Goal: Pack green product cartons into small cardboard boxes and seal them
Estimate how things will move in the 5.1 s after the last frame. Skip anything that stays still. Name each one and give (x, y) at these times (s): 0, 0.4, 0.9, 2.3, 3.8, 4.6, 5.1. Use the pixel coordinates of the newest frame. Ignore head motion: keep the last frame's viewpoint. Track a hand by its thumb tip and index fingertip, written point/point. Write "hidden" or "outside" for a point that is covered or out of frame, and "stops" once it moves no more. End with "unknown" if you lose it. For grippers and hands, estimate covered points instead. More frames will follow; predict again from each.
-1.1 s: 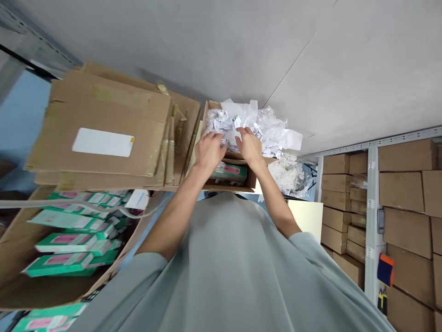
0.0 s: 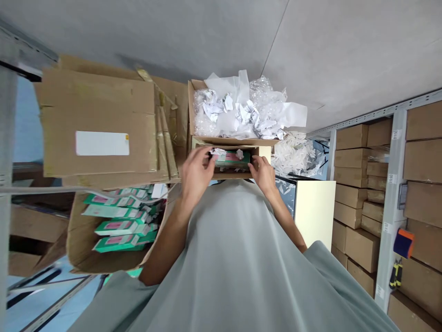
small cardboard box with white label: (231, 162) (229, 162) (260, 185) (338, 236) (334, 236) (371, 249) (371, 249)
orange and blue tape dispenser: (403, 243) (403, 243) (403, 243) (403, 243) (403, 243) (399, 234) (388, 239)
left hand: (213, 158)/(213, 147) (201, 169)/(200, 169) (232, 179)/(232, 179) (326, 219)/(324, 217) (325, 219)/(323, 217) (396, 240)/(397, 241) (370, 233)/(368, 232)
right hand: (251, 164)/(251, 157) (258, 170)/(259, 172) (284, 201)/(281, 204) (338, 246)/(336, 247) (326, 247)/(325, 243) (392, 237)/(396, 237) (381, 238)/(380, 236)

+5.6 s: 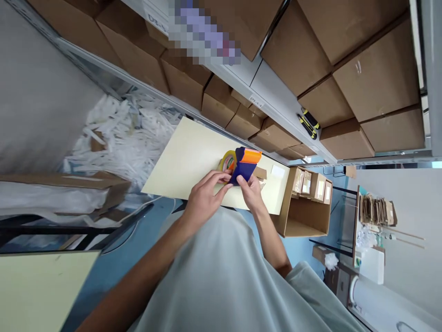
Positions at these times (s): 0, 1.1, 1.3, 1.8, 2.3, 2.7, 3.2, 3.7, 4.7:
small cardboard box with white label: (258, 175) (258, 175) (258, 175) (258, 175) (258, 175) (237, 170) (239, 175) stops
orange and blue tape dispenser: (242, 165) (237, 197) (246, 198) (254, 175) (251, 174) (250, 173) (252, 175) (287, 185) (271, 188)
left hand: (230, 184)/(231, 180) (228, 180)/(226, 183) (221, 178)/(219, 181) (212, 164)/(211, 166) (211, 165)/(212, 166) (220, 169)/(214, 164) (227, 167)/(224, 168) stops
right hand: (235, 176)/(230, 172) (238, 207)/(239, 204) (249, 206)/(254, 206) (255, 182)/(260, 182) (252, 178)/(255, 180) (252, 177)/(256, 179) (251, 180)/(256, 182) (291, 190)/(291, 194) (270, 195)/(275, 194)

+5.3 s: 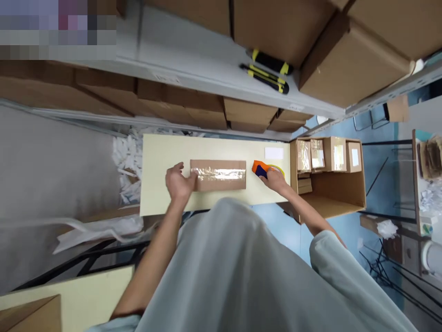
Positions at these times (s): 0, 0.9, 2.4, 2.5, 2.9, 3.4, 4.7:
small cardboard box with white label: (218, 174) (218, 177) (202, 164) (202, 168) (188, 174) stops
orange and blue tape dispenser: (264, 171) (195, 45) (204, 45) (204, 45) (204, 45) (193, 37) (233, 207)
left hand: (196, 171)/(190, 167) (205, 138)/(197, 120) (175, 180)/(180, 170) (175, 185)/(181, 175) (157, 170)/(160, 155) (158, 99)/(167, 74) (198, 236)/(204, 213)
right hand: (259, 176)/(265, 175) (207, 66)/(204, 40) (228, 182)/(229, 181) (223, 191)/(223, 187) (223, 157)/(235, 144) (200, 65)/(208, 40) (231, 236)/(229, 211)

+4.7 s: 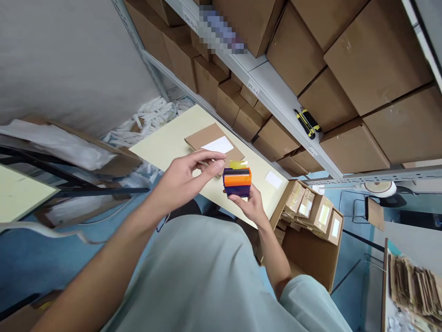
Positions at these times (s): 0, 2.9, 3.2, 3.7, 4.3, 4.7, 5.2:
small cardboard box with white label: (214, 147) (217, 145) (219, 149) (222, 152) (222, 163) (226, 162) (229, 166)
orange and blue tape dispenser: (237, 180) (226, 197) (230, 199) (252, 180) (218, 189) (216, 192) (260, 211)
left hand: (225, 161)/(226, 160) (216, 163)/(204, 155) (217, 168)/(206, 155) (214, 171)/(210, 156) (219, 162)/(214, 147) (246, 180)/(241, 168) (245, 182)/(246, 167)
right hand: (225, 197)/(228, 185) (219, 205)/(225, 203) (225, 208)/(230, 205) (248, 188)/(252, 186) (220, 196)/(216, 195) (216, 201)/(212, 200) (254, 217)/(256, 214)

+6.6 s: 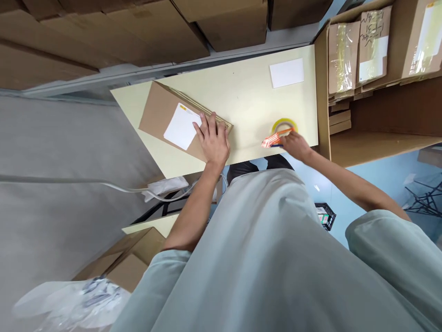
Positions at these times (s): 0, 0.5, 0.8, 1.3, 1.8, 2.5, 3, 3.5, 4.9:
small cardboard box with white label: (184, 123) (192, 126) (193, 126) (176, 133) (176, 133) (185, 124) (189, 126) (190, 126) (202, 138)
orange and blue tape dispenser: (280, 135) (255, 117) (252, 117) (205, 59) hidden hidden hidden hidden hidden
left hand: (235, 130)/(230, 125) (240, 144)/(237, 144) (238, 143)/(238, 141) (218, 111)/(208, 90) unknown
right hand: (280, 144)/(279, 139) (256, 127)/(258, 119) (247, 126)/(250, 123) (205, 73)/(219, 59) unknown

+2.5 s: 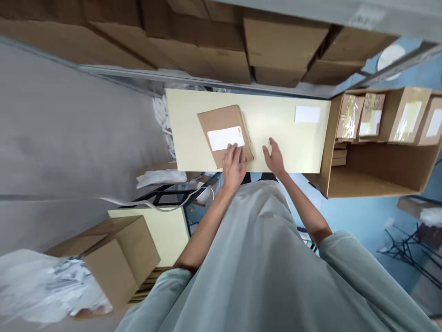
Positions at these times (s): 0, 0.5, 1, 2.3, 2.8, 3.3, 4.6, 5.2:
small cardboard box with white label: (225, 135) (225, 136) (225, 136) (232, 148) (228, 141) (227, 142) (235, 141) (257, 150)
left hand: (243, 159)/(242, 147) (248, 159)/(244, 147) (250, 159)/(247, 144) (209, 108)/(224, 127) (224, 148)/(217, 130) (233, 161)/(235, 141) (217, 147)/(219, 142) (228, 151)/(235, 143)
right hand: (261, 143)/(265, 136) (247, 147)/(244, 144) (246, 148)/(247, 144) (269, 125)/(253, 134) (243, 146)/(261, 135) (241, 154)/(244, 138) (257, 147)/(259, 145) (273, 177)/(280, 161)

